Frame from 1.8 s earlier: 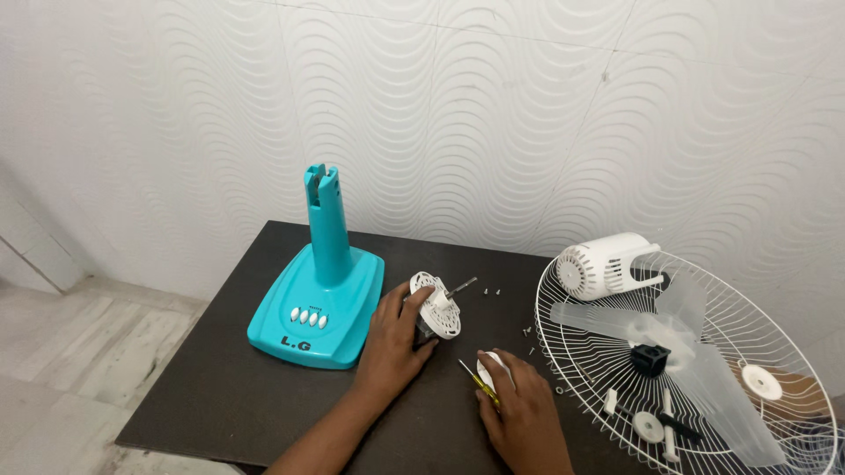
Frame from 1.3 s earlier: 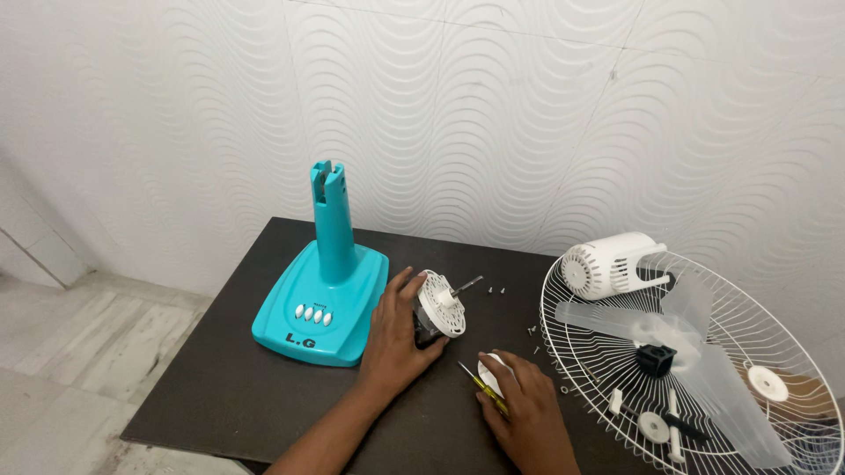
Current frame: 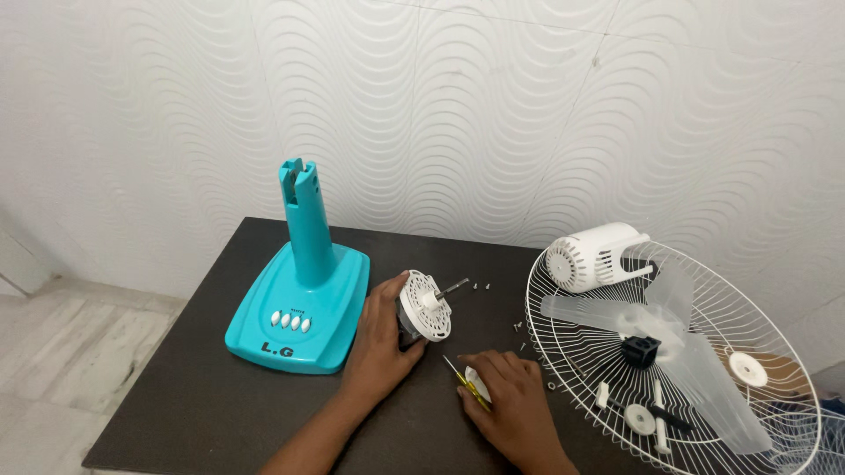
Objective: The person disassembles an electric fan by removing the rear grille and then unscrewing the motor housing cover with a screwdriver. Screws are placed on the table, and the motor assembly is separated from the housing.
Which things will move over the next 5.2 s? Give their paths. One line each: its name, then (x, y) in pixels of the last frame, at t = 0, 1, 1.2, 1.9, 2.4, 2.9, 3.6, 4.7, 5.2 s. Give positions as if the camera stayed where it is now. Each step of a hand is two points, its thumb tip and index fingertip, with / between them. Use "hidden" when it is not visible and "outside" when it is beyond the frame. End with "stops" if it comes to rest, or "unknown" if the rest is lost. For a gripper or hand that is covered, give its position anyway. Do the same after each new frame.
fan motor with white cover plate: (420, 311) (428, 337) (428, 339) (423, 315) stops
left hand: (426, 339)/(406, 273) (402, 388)/(431, 287) (418, 388)/(444, 304) (427, 317)/(410, 301) (403, 291)/(402, 297) (451, 352)/(412, 274) (442, 340)/(409, 283) (444, 348)/(415, 287) (444, 349)/(415, 286)
right hand: (461, 393)/(462, 357) (474, 380)/(484, 350) (469, 381)/(481, 348) (484, 370)/(490, 341) (444, 380)/(469, 324) (436, 366)/(460, 309) (646, 355)/(657, 331) (665, 333)/(664, 330) (649, 359)/(647, 335)

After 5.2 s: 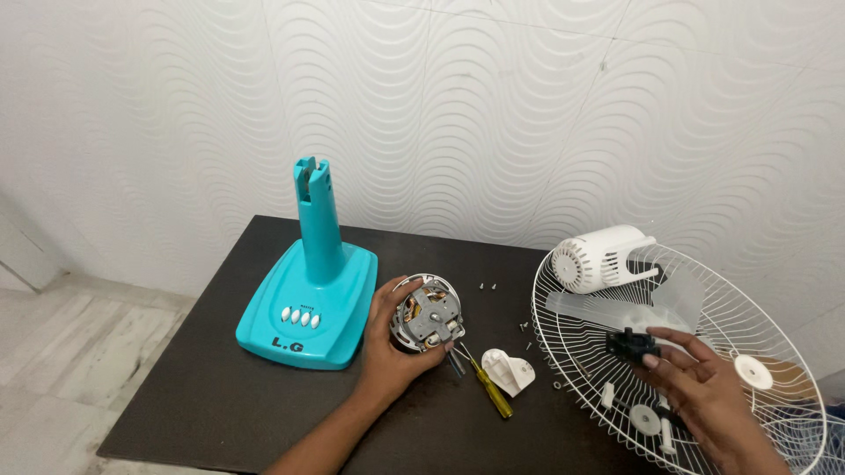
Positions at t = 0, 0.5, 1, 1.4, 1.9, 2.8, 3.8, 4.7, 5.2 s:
black plastic gearbox housing: (631, 346) (541, 331) (466, 307) (438, 314) (420, 327) (428, 323) (412, 324) stops
right hand: (652, 361)/(650, 337) (553, 341)/(545, 311) (469, 310)/(468, 273) (469, 324)/(457, 294) (444, 350)/(432, 306) (446, 347)/(457, 293) (426, 346)/(428, 298) (430, 344)/(424, 295) (424, 349)/(421, 299)

